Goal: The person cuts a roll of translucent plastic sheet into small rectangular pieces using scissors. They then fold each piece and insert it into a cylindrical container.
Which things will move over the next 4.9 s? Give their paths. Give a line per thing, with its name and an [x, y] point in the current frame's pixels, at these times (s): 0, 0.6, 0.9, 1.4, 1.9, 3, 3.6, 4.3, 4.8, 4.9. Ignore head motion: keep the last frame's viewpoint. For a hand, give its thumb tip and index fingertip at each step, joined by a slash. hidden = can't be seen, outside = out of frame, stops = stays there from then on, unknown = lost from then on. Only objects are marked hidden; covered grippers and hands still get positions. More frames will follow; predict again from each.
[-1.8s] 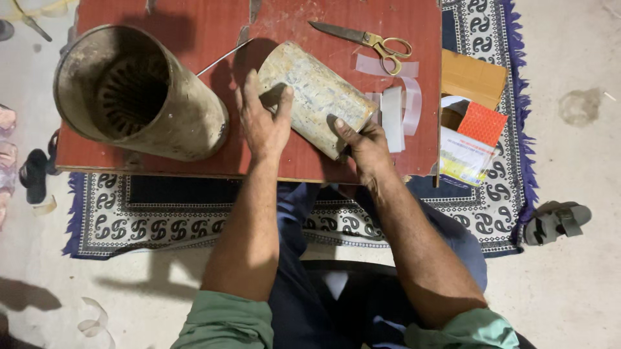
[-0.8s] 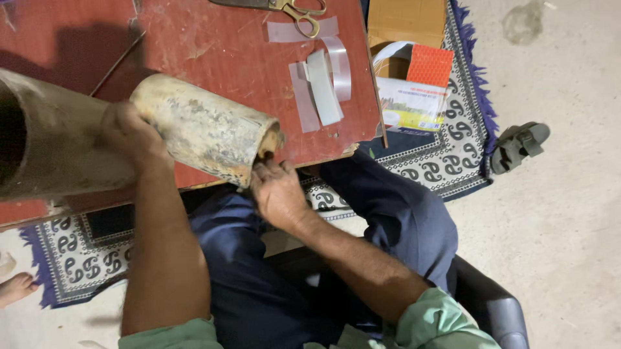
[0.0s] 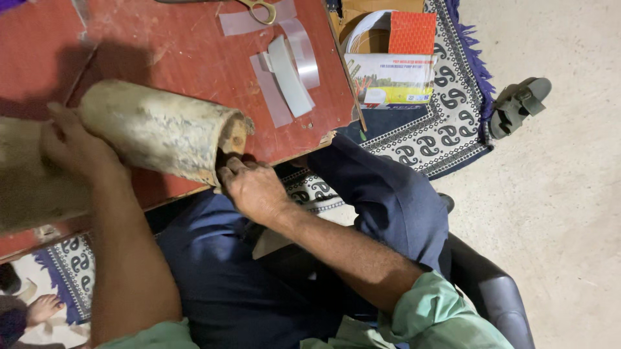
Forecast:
short weathered metal cylinder: [165, 131] [169, 138] [167, 129] [163, 141] [161, 143] [186, 156] [183, 155] [154, 155] stops
left hand: [41, 93]/[76, 103] [86, 87]/[81, 92] [91, 91]/[86, 93] [93, 102]/[83, 99] [95, 109]/[68, 106] [158, 80]/[120, 76] [151, 84]/[135, 85] [96, 91]/[78, 92] [89, 91]/[75, 88] [95, 101]/[79, 96]
right hand: [229, 187]/[227, 177] [239, 205]/[250, 190] [247, 199]/[256, 188] [256, 181]/[264, 167] [267, 171]/[273, 163] [226, 219]/[230, 202] [231, 232]/[220, 208] [229, 227]/[204, 192] [250, 208]/[245, 187] [267, 176]/[266, 161]

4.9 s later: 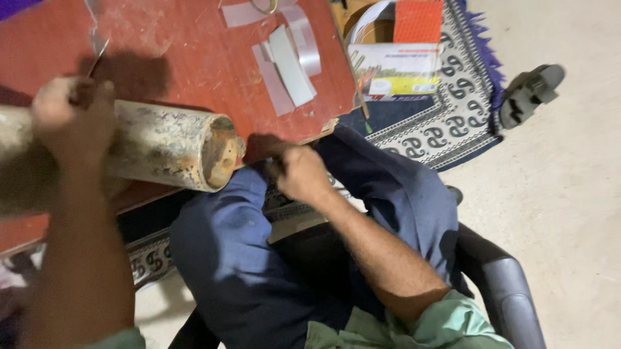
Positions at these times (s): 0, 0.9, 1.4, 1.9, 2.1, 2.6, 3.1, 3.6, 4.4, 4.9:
short weathered metal cylinder: [165, 145] [160, 137] [160, 134] [158, 135] [156, 135] [152, 133] stops
curved translucent plastic strip: [306, 39] [304, 36] [315, 31] [347, 43] [331, 41] [293, 37] hidden hidden [268, 136] [282, 158]
stack of translucent plastic strips: [291, 66] [291, 66] [291, 66] [291, 66] [291, 66] [291, 66] [291, 67] [283, 23] [293, 42] [293, 42]
left hand: [105, 93]/[90, 88] [176, 127]/[159, 122] [190, 131]/[174, 125] [196, 129]/[176, 122] [198, 125]/[178, 115] [221, 126]/[206, 117] [229, 132]/[219, 126] [225, 124]/[215, 120] [275, 139]/[268, 117] [276, 148]/[274, 138]
right hand: [271, 165]/[270, 151] [305, 73]/[323, 68] [296, 81]/[320, 65] [334, 46]/[344, 40] [317, 51]/[323, 34] [306, 40]/[314, 35] [292, 44]/[292, 15] [286, 15]/[298, 18] [290, 125]/[298, 119] [287, 146]/[297, 139]

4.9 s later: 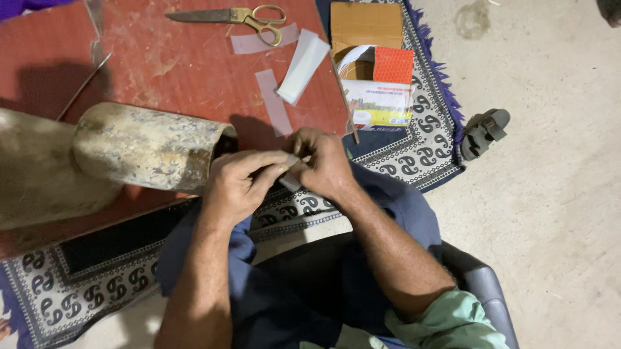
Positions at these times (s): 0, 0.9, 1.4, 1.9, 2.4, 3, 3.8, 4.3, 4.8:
curved translucent plastic strip: [291, 173] [262, 165] [250, 162] hidden hidden hidden hidden [219, 159] [217, 158]
left hand: [281, 164]/[281, 155] [261, 182]/[257, 170] [193, 145]/[191, 139] [179, 134]/[166, 132] [178, 136]/[168, 137] [175, 139]/[165, 135] [179, 132]/[175, 138] [177, 133]/[172, 137] [176, 135]/[168, 134]
right hand: [286, 164]/[297, 158] [270, 181]/[272, 172] [254, 175]/[249, 162] [219, 167]/[217, 150] [208, 172]/[205, 150] [222, 171]/[221, 164] [230, 172]/[229, 165] stops

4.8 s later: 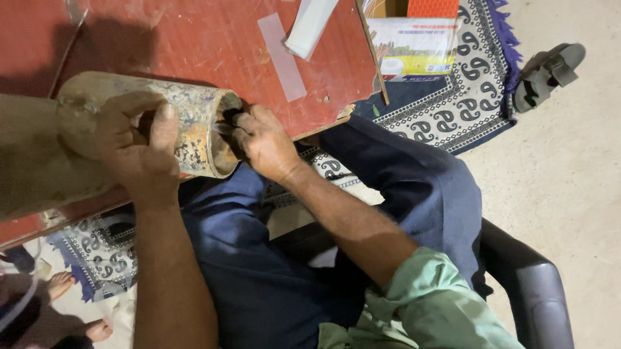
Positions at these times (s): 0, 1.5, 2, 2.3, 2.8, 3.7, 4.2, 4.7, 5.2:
flat translucent plastic strip: [281, 57] [281, 57] [281, 57] [281, 57] [281, 57] [279, 62] [299, 148] [388, 312] outside
left hand: [168, 109]/[160, 108] [172, 112]/[160, 110] [171, 113]/[160, 111] [170, 114]/[158, 112] [169, 116]/[156, 114] [178, 102]/[172, 101] [272, 116]/[265, 107] [375, 243]/[389, 208] [382, 324]/[395, 324]
right hand: [238, 145]/[237, 136] [228, 139]/[228, 135] [220, 142]/[219, 132] [227, 141]/[226, 134] [233, 143]/[230, 133] [290, 119]/[293, 77] [324, 145]/[323, 136] [397, 234]/[409, 195] [422, 312]/[415, 275]

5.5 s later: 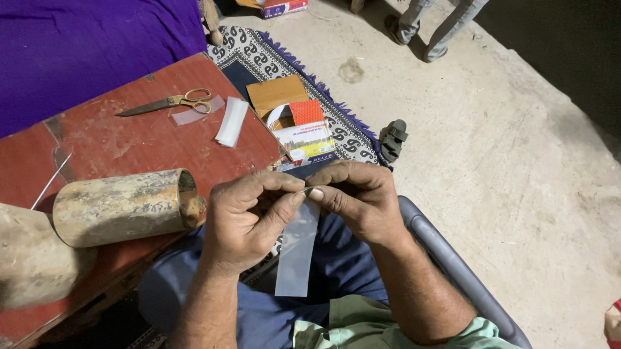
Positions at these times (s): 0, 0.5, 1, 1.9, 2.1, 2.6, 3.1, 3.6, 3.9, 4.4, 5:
flat translucent plastic strip: [298, 242] [323, 248] [323, 238] [326, 230] [311, 206] [295, 237] [320, 221] [329, 174] [325, 197] [314, 230] [318, 228]
left hand: [298, 195]/[299, 188] [295, 197]/[297, 193] [305, 204]/[299, 188] [305, 186]/[297, 195] [292, 182]/[289, 183] [317, 206]/[302, 199] [309, 183]/[293, 200] [315, 202]/[327, 188] [298, 176]/[283, 143] [288, 184]/[293, 178] [300, 193]/[295, 181]
right hand: [317, 192]/[314, 188] [315, 200]/[310, 184] [318, 199]/[316, 188] [324, 195]/[325, 187] [327, 177]/[322, 173] [316, 195]/[316, 192] [318, 190]/[319, 184] [329, 158]/[330, 149] [316, 180]/[322, 156] [307, 188]/[299, 175] [311, 191]/[308, 183]

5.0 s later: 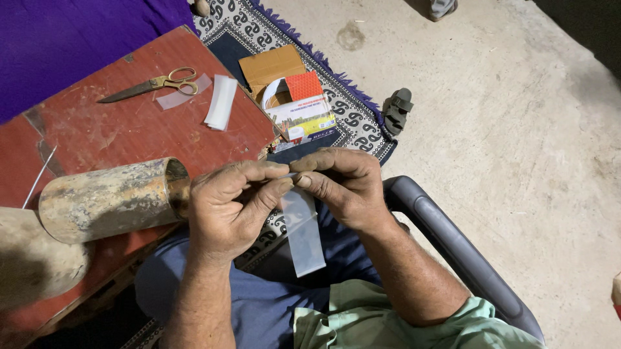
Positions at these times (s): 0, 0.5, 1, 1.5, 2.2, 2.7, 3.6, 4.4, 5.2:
flat translucent plastic strip: [303, 228] [310, 230] [295, 210] [278, 240] [288, 156] [263, 191] [184, 202] [193, 198] [188, 199]
left hand: [287, 183]/[282, 171] [295, 179]/[288, 178] [282, 173]/[282, 175] [304, 186]/[296, 192] [283, 151]/[278, 148] [256, 181]/[254, 179] [124, 209]/[118, 207] [178, 204]/[167, 189] [159, 200]/[147, 194]
right hand: [301, 180]/[298, 171] [305, 178]/[307, 175] [311, 166]/[304, 155] [312, 182]/[310, 177] [304, 151]/[301, 143] [269, 202]/[265, 180] [194, 207]/[191, 195] [200, 204]/[194, 202] [197, 205]/[189, 201]

